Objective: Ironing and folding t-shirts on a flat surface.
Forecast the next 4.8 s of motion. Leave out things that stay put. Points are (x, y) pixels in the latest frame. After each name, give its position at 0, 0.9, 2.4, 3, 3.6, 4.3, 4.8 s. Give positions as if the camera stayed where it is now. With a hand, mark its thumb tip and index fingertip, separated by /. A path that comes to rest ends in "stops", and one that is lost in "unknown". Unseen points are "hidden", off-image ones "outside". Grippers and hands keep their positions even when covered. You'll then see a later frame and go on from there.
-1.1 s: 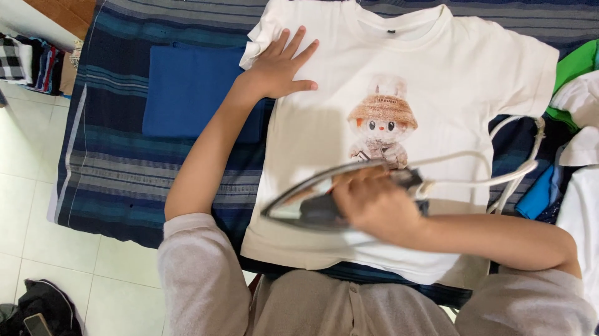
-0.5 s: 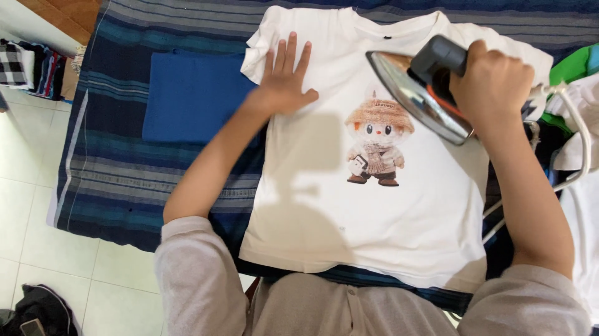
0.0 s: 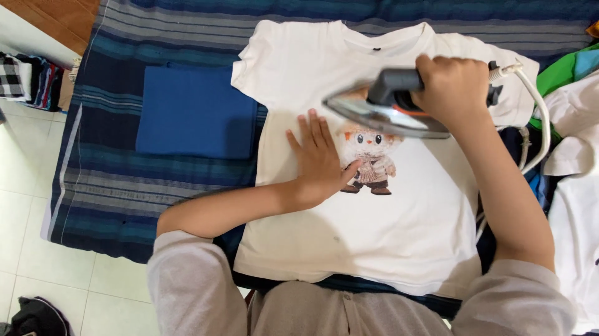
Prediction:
gray and chrome corded iron: (407, 105) (370, 76) (366, 64) (370, 67) (375, 72) (415, 67) (424, 88)
left hand: (358, 163)/(321, 119) (354, 184)/(330, 133) (245, 55)/(235, 52) (242, 58)/(227, 50) (328, 144)/(312, 105) (338, 165)/(315, 119) (338, 166)/(314, 120)
right hand: (421, 80)/(429, 78) (381, 48)/(391, 44) (382, 41)/(387, 39) (396, 38)/(395, 39) (384, 45)/(393, 39) (429, 45)/(439, 35) (446, 68)/(454, 64)

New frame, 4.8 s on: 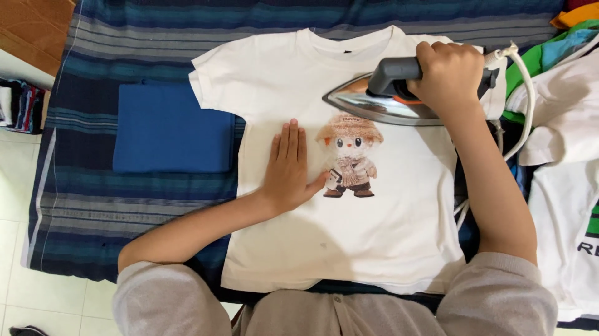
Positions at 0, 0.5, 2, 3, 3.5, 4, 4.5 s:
gray and chrome corded iron: (404, 93) (435, 72) (425, 83) (421, 83) (421, 85) (414, 90) (394, 75)
right hand: (424, 73)/(431, 69) (465, 56)/(469, 51) (447, 58)/(452, 55) (454, 59)/(455, 54) (451, 62)/(455, 55) (433, 73)/(439, 65) (411, 55)/(418, 48)

